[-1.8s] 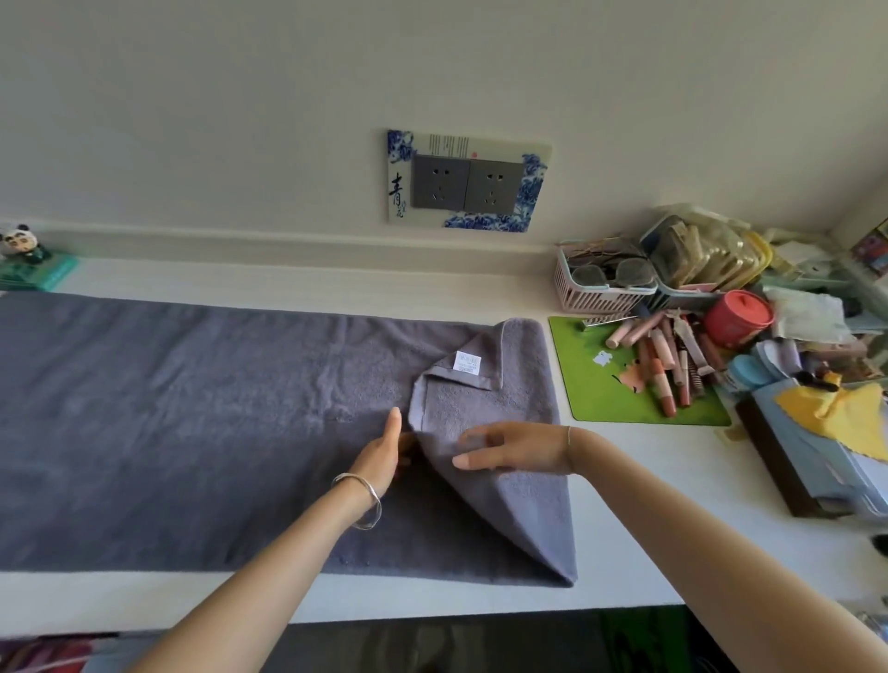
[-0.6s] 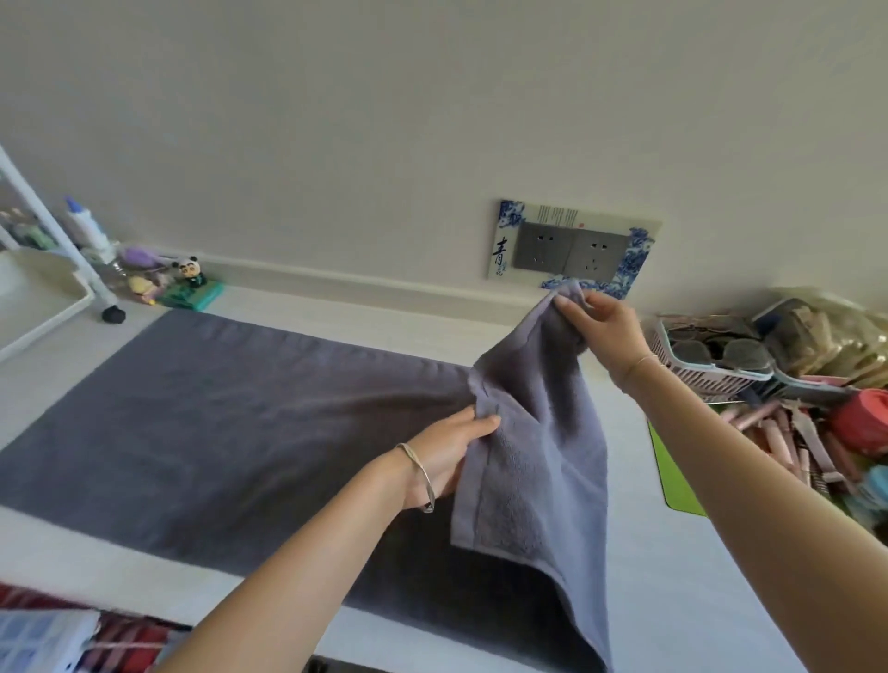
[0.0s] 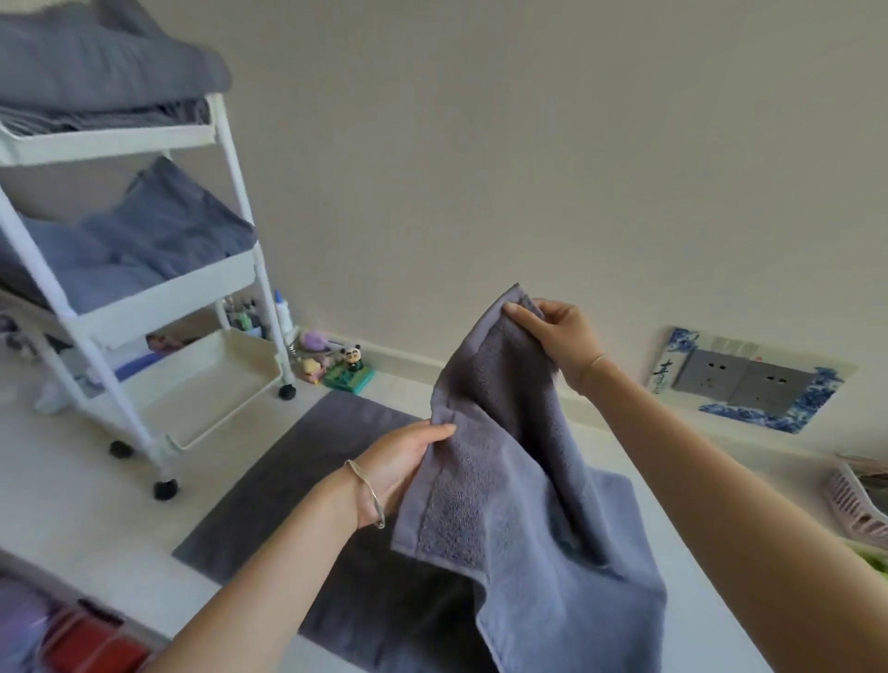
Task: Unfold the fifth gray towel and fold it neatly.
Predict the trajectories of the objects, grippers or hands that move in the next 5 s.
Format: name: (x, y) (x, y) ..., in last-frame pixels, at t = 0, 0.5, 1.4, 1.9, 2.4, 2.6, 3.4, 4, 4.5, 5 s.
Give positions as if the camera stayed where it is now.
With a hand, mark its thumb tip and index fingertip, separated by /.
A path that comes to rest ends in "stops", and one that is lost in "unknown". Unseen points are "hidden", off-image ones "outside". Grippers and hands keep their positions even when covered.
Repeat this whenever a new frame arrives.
gray towel: (479, 513) (338, 464) (416, 517) (510, 585) (510, 565) (512, 571) (516, 591) (517, 594) (517, 603) (525, 602)
left hand: (459, 430)/(478, 432) (284, 402)/(301, 401) (329, 482)/(305, 478) (410, 491)/(388, 497) (419, 439)/(409, 446) (417, 446)/(408, 450) (356, 554)/(351, 545) (344, 575)/(329, 580) (328, 582)/(328, 559) (423, 614)/(433, 595)
right hand: (504, 306)/(508, 325) (334, 301)/(349, 316) (414, 440)/(424, 429) (510, 475)/(508, 472) (548, 459)/(551, 465) (546, 469)/(550, 475) (376, 573)/(392, 557) (352, 654)/(363, 621) (350, 659)/(350, 654) (497, 640)/(518, 597)

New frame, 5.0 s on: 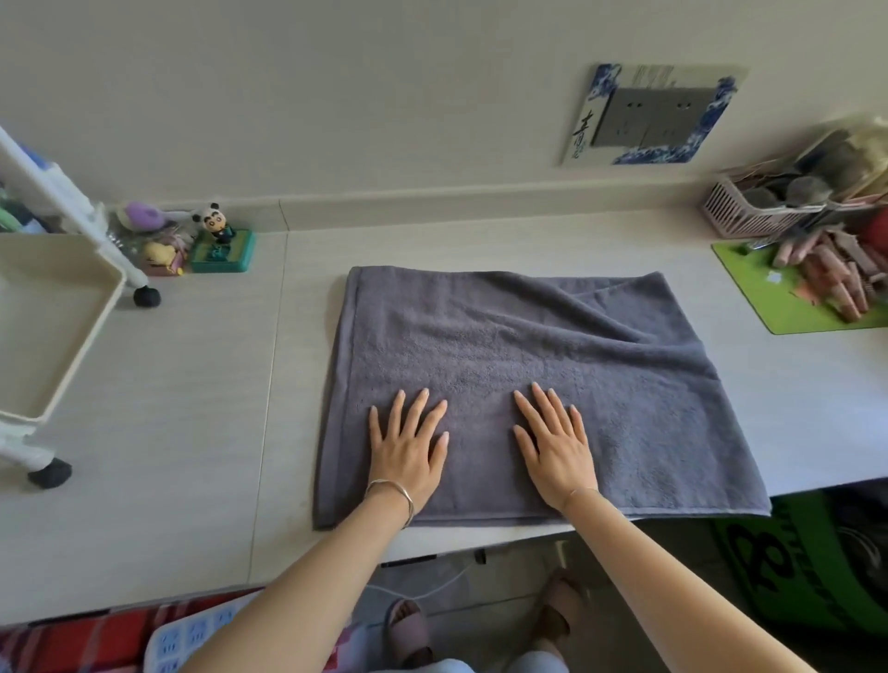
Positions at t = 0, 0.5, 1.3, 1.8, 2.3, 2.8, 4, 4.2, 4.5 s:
gray towel: (527, 389) (522, 387) (523, 386) (519, 380) (513, 381) (524, 381) (453, 391) (453, 390) (468, 383)
left hand: (440, 441)/(438, 423) (535, 316)/(511, 302) (565, 309)/(547, 282) (548, 298)/(530, 270) (613, 390)/(587, 360) (649, 402)/(601, 351) (399, 403)/(388, 397) (444, 415)/(411, 396) (462, 400)/(430, 359)
right hand: (520, 428)/(518, 388) (633, 307)/(631, 293) (637, 268)/(637, 267) (625, 311)/(615, 286) (638, 364)/(631, 334) (704, 368)/(724, 346) (467, 360)/(462, 347) (497, 364)/(489, 350) (522, 388)/(515, 369)

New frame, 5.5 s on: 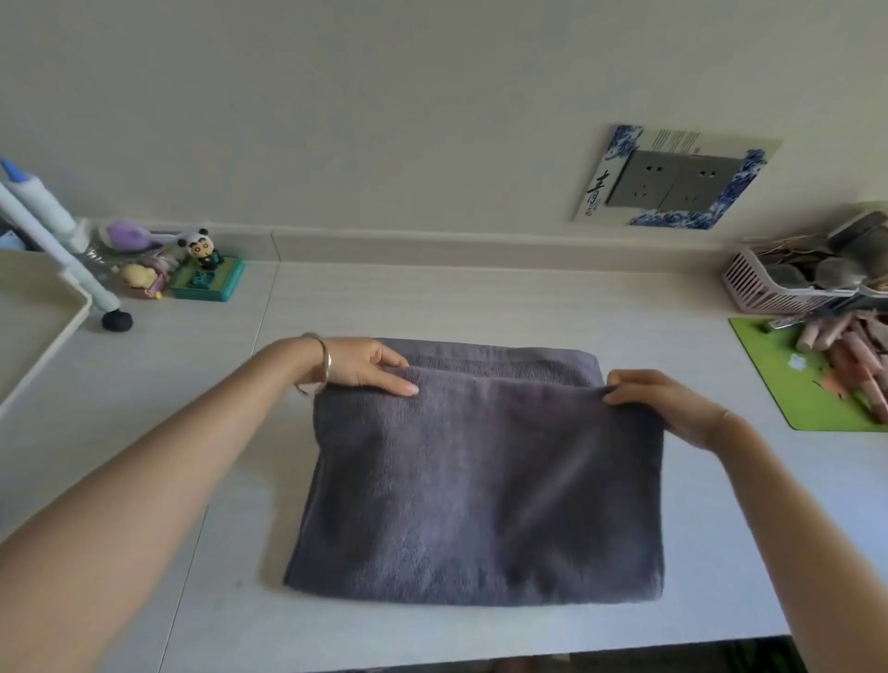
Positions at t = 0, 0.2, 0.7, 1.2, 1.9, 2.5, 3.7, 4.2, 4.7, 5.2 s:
gray towel: (483, 472) (480, 439) (475, 445) (471, 441) (470, 442) (469, 442) (402, 441) (396, 430) (390, 435) (400, 434)
left hand: (414, 389)/(414, 391) (412, 329)/(401, 325) (409, 341)/(402, 322) (442, 451)/(438, 417) (432, 501)/(427, 468) (461, 505)/(456, 482) (307, 422)/(335, 419) (302, 419)/(343, 420) (367, 423)/(376, 371) (382, 422)/(363, 387)
right hand: (603, 399)/(620, 403) (592, 335)/(606, 338) (586, 371)/(597, 351) (490, 447)/(495, 412) (501, 496)/(508, 458) (603, 474)/(633, 464) (426, 410)/(415, 403) (324, 447)/(351, 406) (398, 410)/(419, 370) (400, 407)/(403, 369)

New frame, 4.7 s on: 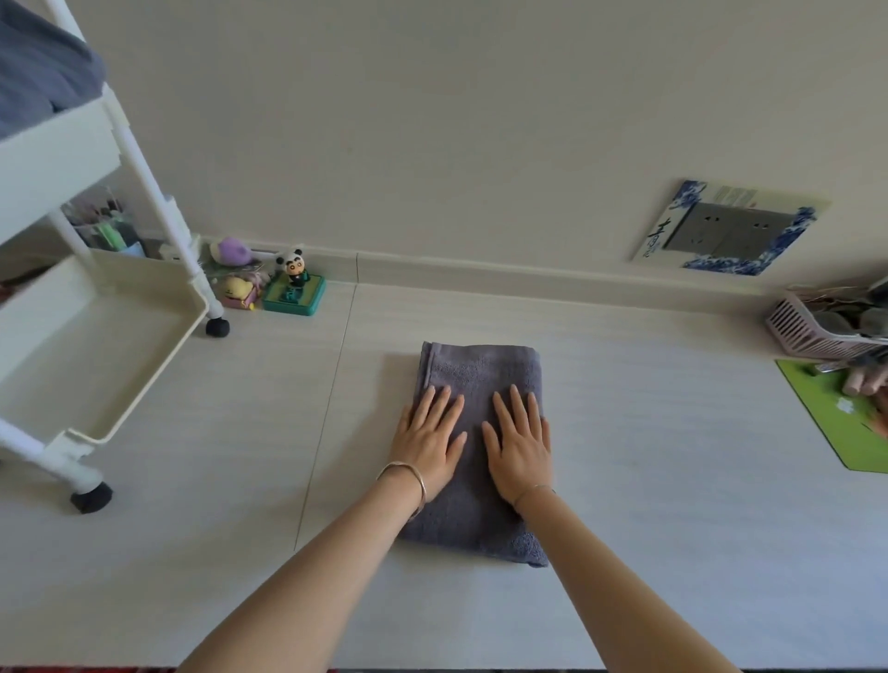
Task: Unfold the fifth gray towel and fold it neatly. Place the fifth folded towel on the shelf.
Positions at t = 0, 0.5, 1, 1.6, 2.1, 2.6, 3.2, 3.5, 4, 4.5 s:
gray towel: (476, 447) (485, 447) (490, 453) (501, 460) (501, 455) (293, 331) (92, 318) (82, 316) (72, 329) (75, 335)
left hand: (462, 433)/(459, 387) (472, 433)/(444, 402) (451, 411)/(439, 384) (445, 466)/(385, 440) (443, 445)/(420, 462) (191, 337)/(203, 358) (92, 333)/(57, 366) (50, 312)/outside (47, 346)/outside (165, 367)/(23, 355)
right hand: (489, 423)/(498, 388) (493, 420)/(484, 387) (492, 470)/(488, 442) (579, 454)/(609, 444) (568, 436)/(566, 446) (374, 307)/(384, 285) (134, 291)/(149, 265) (94, 274)/(113, 246) (100, 278)/(116, 251) (144, 310)/(136, 303)

